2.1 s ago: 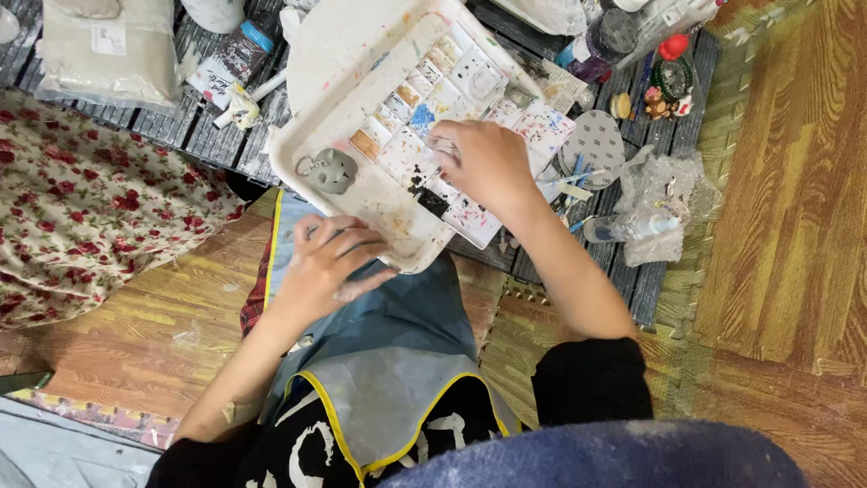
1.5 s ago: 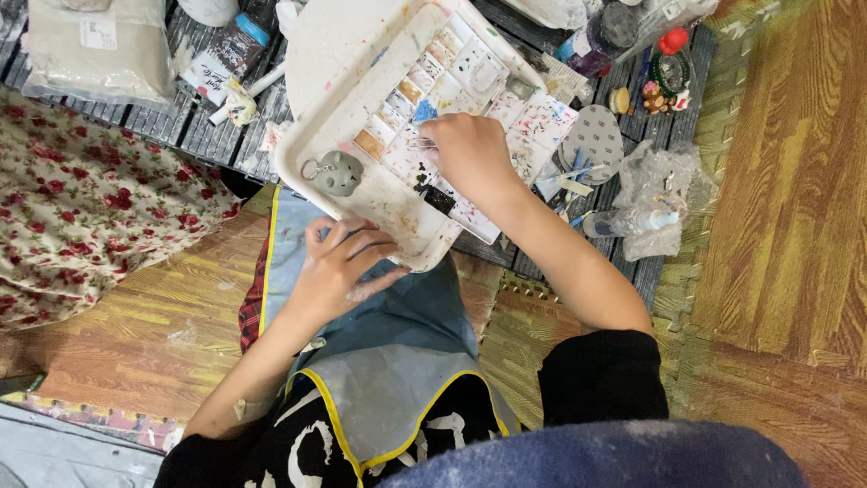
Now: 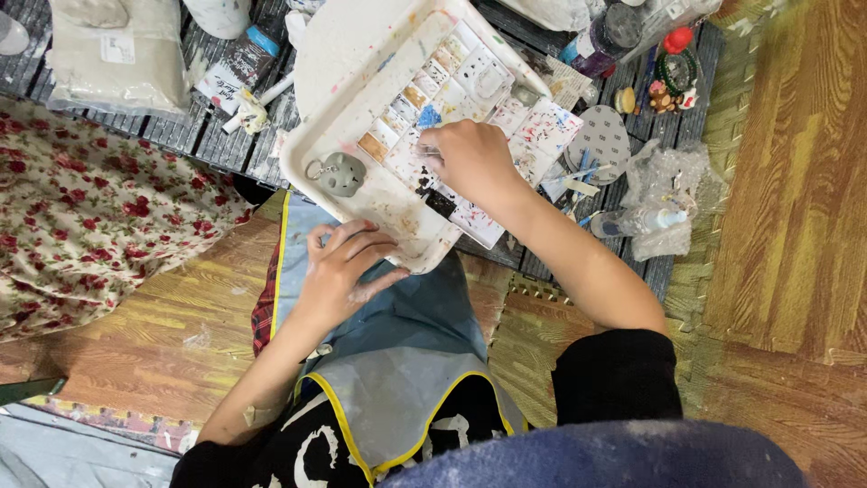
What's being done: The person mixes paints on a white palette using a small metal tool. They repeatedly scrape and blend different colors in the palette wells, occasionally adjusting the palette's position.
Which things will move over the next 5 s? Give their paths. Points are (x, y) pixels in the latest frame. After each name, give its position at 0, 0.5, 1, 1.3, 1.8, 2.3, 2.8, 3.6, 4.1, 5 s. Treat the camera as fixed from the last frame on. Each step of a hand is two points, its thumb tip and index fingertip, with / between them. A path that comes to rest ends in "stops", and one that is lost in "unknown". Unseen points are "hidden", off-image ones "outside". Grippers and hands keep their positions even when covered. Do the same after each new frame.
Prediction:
small metal tool: (428, 153) (464, 156) (461, 149) (462, 147) (460, 148) (450, 152) (443, 143) (430, 146) (429, 141) (419, 287)
white plastic tray: (416, 133) (447, 139) (457, 133) (457, 129) (456, 128) (454, 123) (435, 121) (427, 114) (420, 116) (415, 129)
left hand: (403, 275)/(393, 250) (436, 281)/(425, 258) (446, 276)/(435, 253) (445, 273)/(435, 250) (445, 271)/(435, 247) (444, 267)/(433, 243) (428, 266)/(416, 243) (419, 262)/(409, 238) (414, 264)/(402, 239) (388, 290)/(387, 279)
right hand: (432, 160)/(425, 154) (459, 162)/(464, 148) (457, 154)/(463, 151) (464, 158)/(462, 139) (456, 158)/(461, 150) (453, 157)/(458, 152) (437, 152)/(440, 145) (433, 153)/(437, 141) (433, 150)/(429, 144) (410, 292)/(404, 271)

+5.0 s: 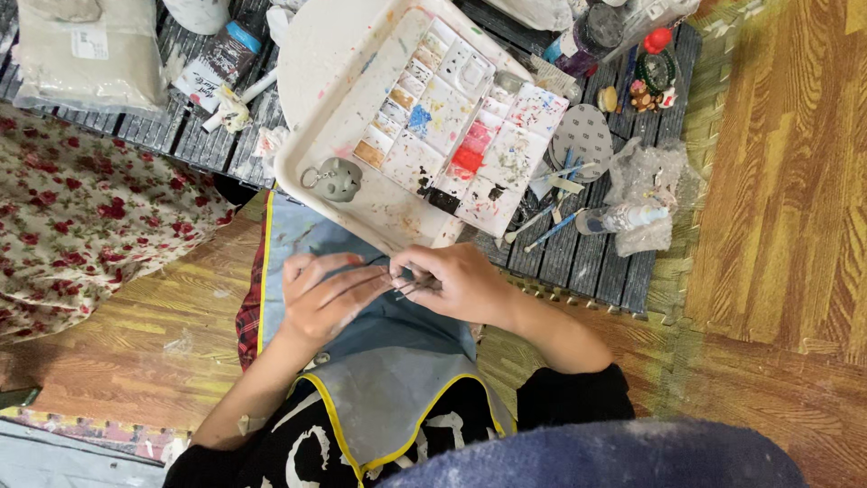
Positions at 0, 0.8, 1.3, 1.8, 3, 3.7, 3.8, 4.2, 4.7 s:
small metal tool: (412, 283) (446, 253) (442, 167) (429, 159) (417, 131) (423, 126) stops
white paint palette: (462, 127) (462, 127) (462, 127) (429, 99) (429, 92) (431, 92) (433, 90) (439, 86) (447, 86)
white plastic tray: (408, 129) (405, 124) (411, 118) (397, 116) (401, 109) (400, 109) (402, 108) (407, 106) (415, 107)
left hand: (382, 287)/(381, 275) (351, 278)/(333, 275) (343, 218)/(348, 195) (369, 170)/(371, 143) (373, 158)/(370, 134) (375, 161)/(370, 133) (375, 160)/(371, 134) (379, 157)/(375, 131) (385, 158)/(381, 132)
right hand: (403, 289)/(397, 268) (424, 251)/(431, 232) (442, 169)/(444, 157) (427, 160)/(441, 131) (407, 131)/(424, 116) (411, 132)/(425, 116) (408, 130)/(421, 115) (419, 130)/(429, 115) (418, 129)/(430, 115)

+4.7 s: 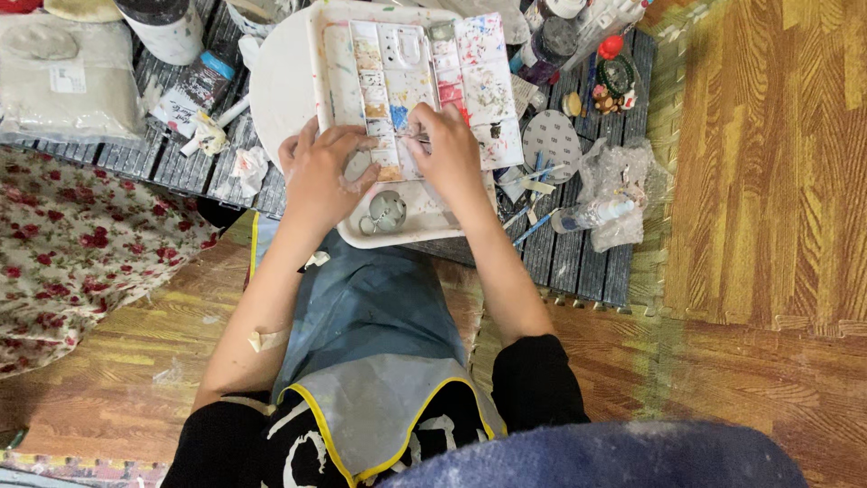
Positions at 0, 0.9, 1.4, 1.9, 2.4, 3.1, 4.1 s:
small metal tool: (417, 137) (429, 157) (434, 166) (434, 172) (430, 166) (441, 146) (435, 169)
right hand: (408, 141)/(419, 127) (423, 160)/(435, 143) (426, 166)/(438, 152) (427, 174)/(437, 161) (424, 172)/(435, 158) (434, 152)/(449, 141) (420, 176)/(427, 146)

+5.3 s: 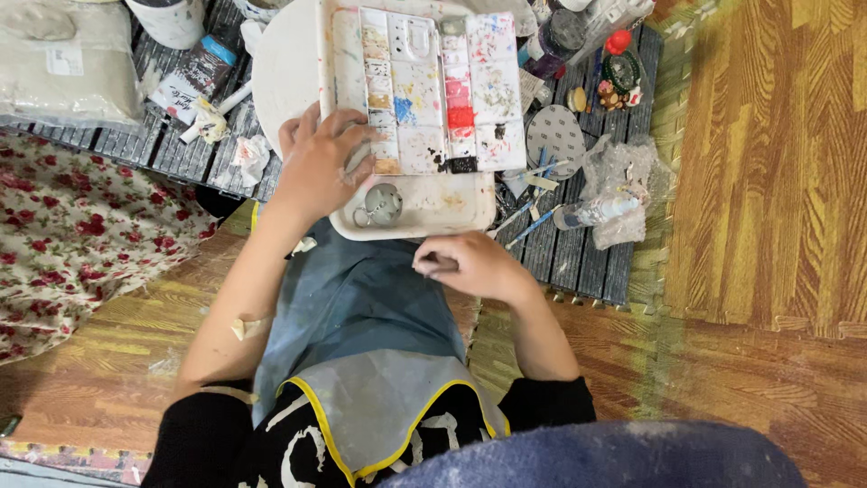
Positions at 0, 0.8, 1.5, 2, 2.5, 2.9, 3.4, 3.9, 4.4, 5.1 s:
small metal tool: (436, 260) (371, 119) (377, 109) (410, 135) (434, 168) (430, 145) (410, 125) (408, 125) (414, 128) (415, 128)
white paint palette: (443, 92) (437, 109) (434, 103) (438, 99) (443, 95) (450, 81) stops
white plastic tray: (409, 113) (383, 122) (386, 119) (392, 117) (401, 113) (415, 100) stops
left hand: (372, 164)/(375, 139) (344, 148)/(354, 104) (344, 143)/(343, 82) (343, 145)/(351, 117) (356, 131)/(352, 124) (336, 234)/(330, 231) (363, 137)/(357, 103) (369, 145)/(361, 113) stops
right hand: (426, 276)/(423, 265) (384, 127)/(379, 108) (383, 115)/(390, 101) (411, 143)/(412, 124) (434, 174)/(440, 160) (427, 151)/(430, 124) (410, 134)/(409, 109) (403, 129)/(411, 120) (412, 132)/(423, 117) (413, 133)/(421, 110)

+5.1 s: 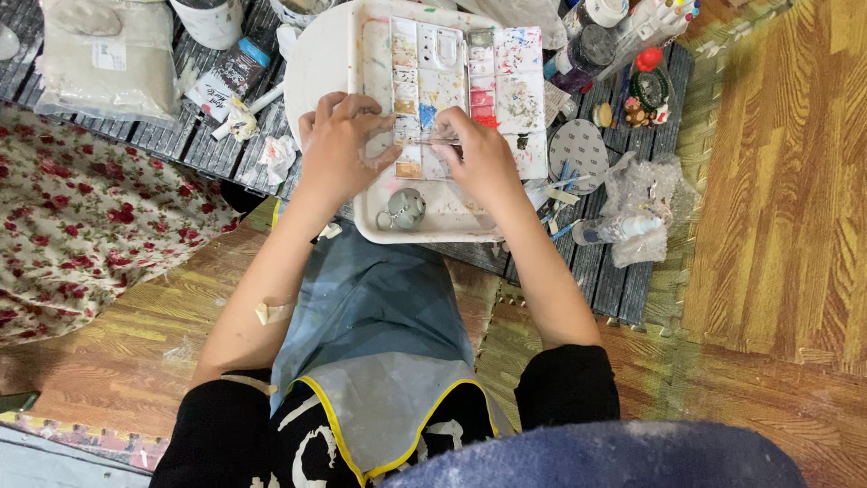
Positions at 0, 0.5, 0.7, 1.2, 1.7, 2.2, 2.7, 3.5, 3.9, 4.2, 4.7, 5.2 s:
small metal tool: (436, 142) (432, 134) (420, 135) (441, 141) (442, 143) (431, 144) (433, 133) (424, 131) (418, 122) (420, 127) (433, 126) (416, 135)
left hand: (395, 157)/(390, 128) (398, 155)/(391, 126) (399, 158)/(393, 128) (403, 162)/(398, 132) (410, 175)/(404, 130) (406, 169)/(402, 127) (399, 162)/(396, 120) (396, 161)/(394, 117) (392, 156)/(390, 114) (391, 156)/(389, 114) (390, 157)/(376, 144) (393, 168)/(377, 144)
right hand: (434, 147)/(442, 125) (434, 142)/(434, 121) (425, 141)/(428, 120) (445, 147)/(446, 126) (438, 148)/(443, 130) (428, 146)/(440, 127) (432, 139)/(438, 114) (418, 137)/(430, 113) (413, 128)/(429, 109) (411, 132)/(425, 112) (417, 130)/(432, 114) (406, 141)/(422, 126)

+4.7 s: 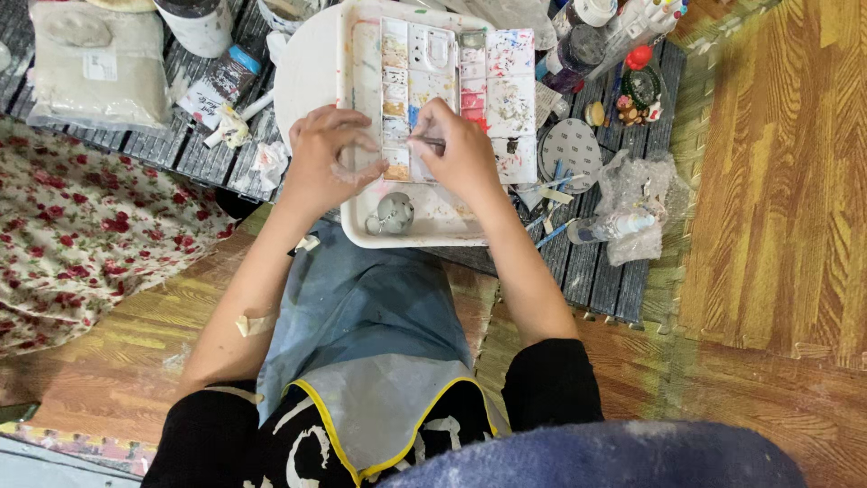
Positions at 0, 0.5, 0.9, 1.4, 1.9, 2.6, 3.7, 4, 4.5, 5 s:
small metal tool: (427, 140) (410, 149) (409, 136) (412, 148) (404, 129) (414, 129) (452, 111) (422, 103) stops
white paint palette: (458, 103) (458, 103) (458, 103) (458, 103) (458, 103) (458, 103) (464, 129) (458, 116) (464, 110) (464, 110)
left hand: (384, 172)/(369, 159) (387, 183)/(370, 159) (388, 183)/(370, 139) (390, 183)/(373, 133) (388, 178)/(374, 130) (386, 181)/(375, 131) (359, 117)/(370, 106) (370, 151)/(372, 113) (380, 155)/(380, 121) (382, 155)/(381, 123)
right hand: (411, 145)/(426, 128) (400, 156)/(416, 140) (394, 139)/(417, 126) (397, 158)/(417, 143) (387, 136)/(410, 122) (405, 138)/(414, 131) (446, 119)/(456, 108) (413, 114)/(419, 108) (425, 104)/(424, 95) (423, 104)/(427, 93)

